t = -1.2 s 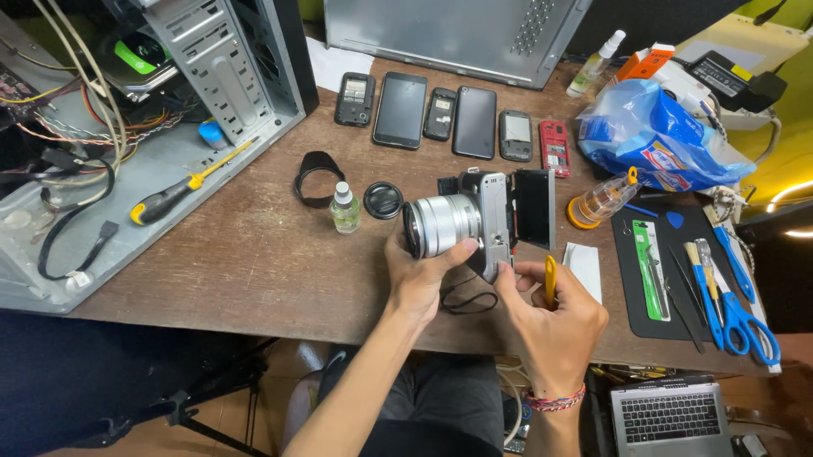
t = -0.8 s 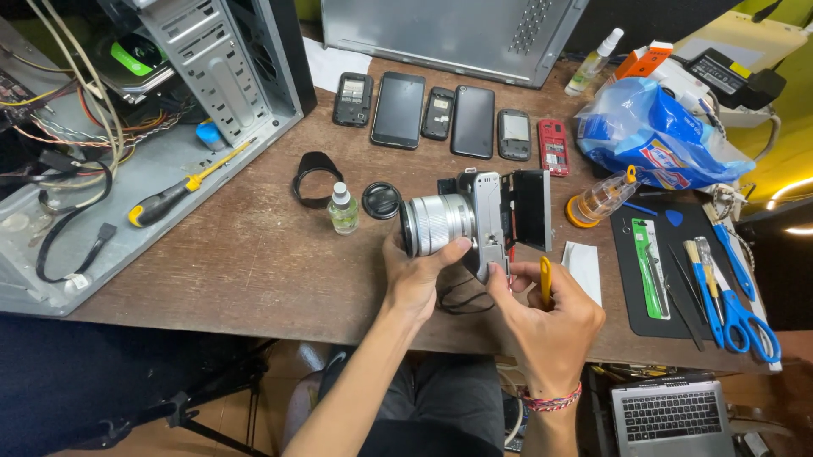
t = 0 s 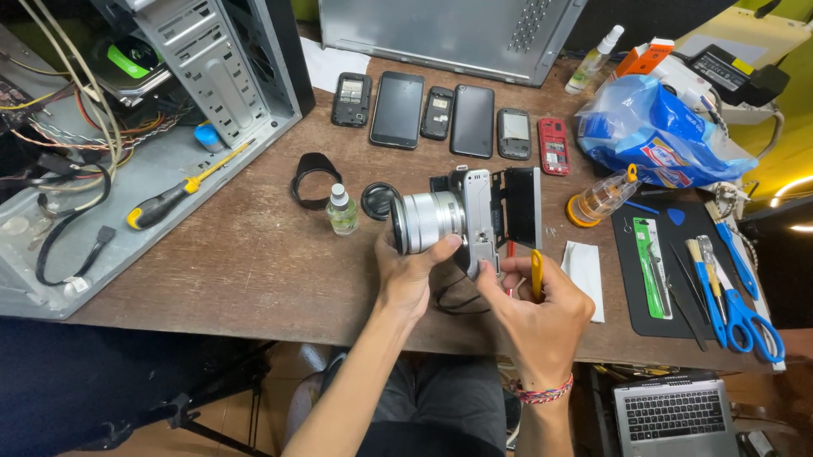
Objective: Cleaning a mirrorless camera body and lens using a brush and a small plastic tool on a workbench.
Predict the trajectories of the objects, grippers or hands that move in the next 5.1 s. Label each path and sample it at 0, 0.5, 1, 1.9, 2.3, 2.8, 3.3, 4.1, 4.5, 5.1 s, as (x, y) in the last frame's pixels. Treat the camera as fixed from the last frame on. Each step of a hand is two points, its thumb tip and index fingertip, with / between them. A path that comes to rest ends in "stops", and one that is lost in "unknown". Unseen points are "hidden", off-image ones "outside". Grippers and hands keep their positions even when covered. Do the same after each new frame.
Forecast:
silver mirrorless camera with lens: (466, 218) (462, 216) (462, 215) (461, 219) (457, 215) (454, 215) (450, 213) (454, 215) (456, 218) (458, 221)
yellow-handled brush: (537, 274) (530, 271) (531, 271) (522, 263) (528, 269) (530, 279) (531, 280) (523, 266) stops
left hand: (457, 241)/(435, 211) (453, 237)/(430, 208) (453, 235)/(428, 206) (468, 235)/(431, 213) (465, 234)/(427, 211) (446, 235)/(423, 211) (441, 233)/(422, 212) (461, 230)/(424, 212) (466, 233)/(427, 214) (468, 235)/(427, 216)
right hand: (487, 264)/(503, 272) (482, 261)/(499, 269) (479, 262)/(498, 266) (479, 263)/(493, 264) (482, 267)/(492, 263) (480, 272)/(491, 264) (486, 266)/(492, 265) (486, 253)/(491, 248) stops

